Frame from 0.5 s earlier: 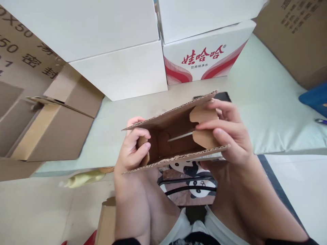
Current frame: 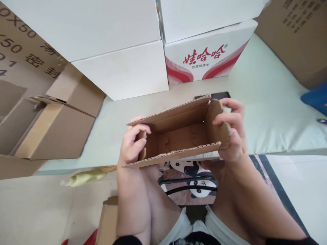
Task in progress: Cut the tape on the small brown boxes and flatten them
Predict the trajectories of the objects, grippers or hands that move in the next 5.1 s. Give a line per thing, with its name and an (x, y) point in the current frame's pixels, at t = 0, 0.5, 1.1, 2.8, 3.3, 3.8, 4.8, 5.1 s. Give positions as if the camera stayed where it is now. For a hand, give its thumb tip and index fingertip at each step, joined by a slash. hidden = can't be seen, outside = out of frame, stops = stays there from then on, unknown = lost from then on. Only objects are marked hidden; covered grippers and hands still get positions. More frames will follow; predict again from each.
small plain brown cardboard box: (178, 133) (159, 123) (157, 119) (156, 114) (177, 123) (181, 123) (185, 120) (185, 121)
left hand: (146, 139)/(146, 135) (121, 119)/(129, 126) (115, 118)/(131, 125) (121, 117)/(129, 116) (138, 114)/(144, 118) unknown
right hand: (225, 131)/(207, 125) (205, 125)/(196, 113) (194, 130)/(193, 110) (191, 125)/(197, 109) unknown

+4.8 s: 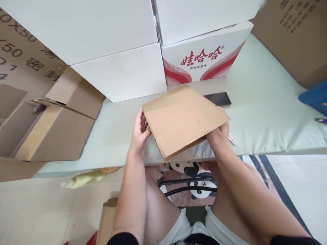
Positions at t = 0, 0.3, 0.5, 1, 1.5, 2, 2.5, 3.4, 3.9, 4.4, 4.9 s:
small plain brown cardboard box: (183, 121) (183, 122) (183, 121) (184, 121) (183, 121) (182, 121) (182, 121) (176, 122) (166, 124) (163, 121) (175, 119)
left hand: (154, 130)/(144, 108) (154, 130)/(144, 108) (151, 130)/(144, 108) (157, 129)/(144, 108) (151, 128)/(143, 108) (148, 121)/(142, 109) (148, 120)/(142, 109) (142, 119)/(137, 110) (135, 114)/(132, 111) (125, 117)/(136, 114) (141, 114)/(130, 118)
right hand: (207, 118)/(209, 108) (206, 118)/(209, 108) (206, 118)/(209, 108) (207, 118)/(209, 108) (206, 118)/(208, 109) (207, 118)/(208, 108) (206, 119)/(208, 108) (200, 122)/(201, 112) (192, 126)/(191, 116) (190, 128)/(190, 118) (196, 119)/(194, 118)

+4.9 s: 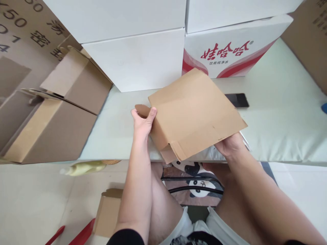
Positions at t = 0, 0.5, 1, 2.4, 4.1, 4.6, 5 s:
small plain brown cardboard box: (193, 116) (186, 107) (224, 82) (305, 33) hidden hidden hidden
small brown box with torn, taped seam: (43, 128) (43, 128) (43, 128) (43, 128) (43, 128) (49, 135) (97, 122)
left hand: (156, 107)/(141, 110) (155, 115)/(135, 113) (161, 113)/(155, 108) (202, 116)/(196, 114) unknown
right hand: (218, 118)/(213, 117) (238, 118)/(219, 107) (254, 110)/(240, 105) (232, 119)/(231, 114) (50, 140)/(11, 142) (56, 140)/(34, 143) unknown

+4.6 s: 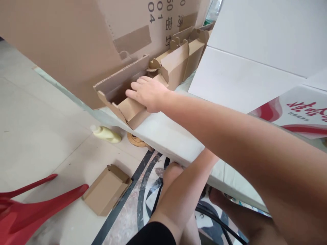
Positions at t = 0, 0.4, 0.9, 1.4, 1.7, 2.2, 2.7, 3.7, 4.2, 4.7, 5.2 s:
small brown box with torn, taped seam: (130, 94) (191, 108) outside (292, 160) (287, 158) (293, 161) (285, 157) (285, 155) (299, 160) (291, 155) (283, 157)

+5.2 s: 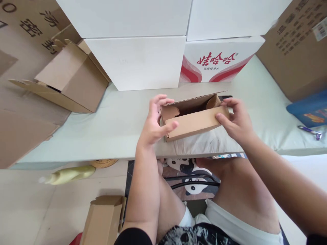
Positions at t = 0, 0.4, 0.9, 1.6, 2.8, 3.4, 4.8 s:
small brown box with torn, taped seam: (194, 117) (195, 115) (186, 104) (166, 78) (170, 67) (164, 64) (187, 87)
white utility knife: (230, 129) (230, 129) (230, 129) (233, 122) hidden hidden hidden
left hand: (174, 120)/(171, 102) (186, 141)/(182, 118) (171, 120)/(162, 101) (136, 102)/(149, 102) (144, 104)/(161, 99) (144, 106)/(163, 96) (156, 103)/(159, 97)
right hand: (216, 114)/(220, 103) (214, 111)/(213, 103) (229, 109)/(226, 103) (229, 122)/(224, 125) (258, 100)/(229, 99) (195, 103)/(195, 96) (215, 116)/(211, 106)

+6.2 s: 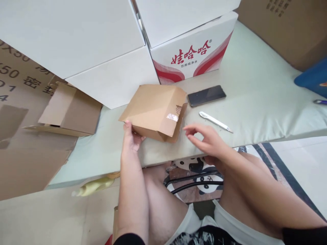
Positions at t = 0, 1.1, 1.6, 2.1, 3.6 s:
small brown box with torn, taped seam: hidden (178, 114) (177, 111) (184, 109) (239, 45)
right hand: (188, 137)/(181, 133) (204, 117)/(202, 119) (196, 119)/(195, 118) (218, 108)/(204, 106) (227, 79)/(233, 84)

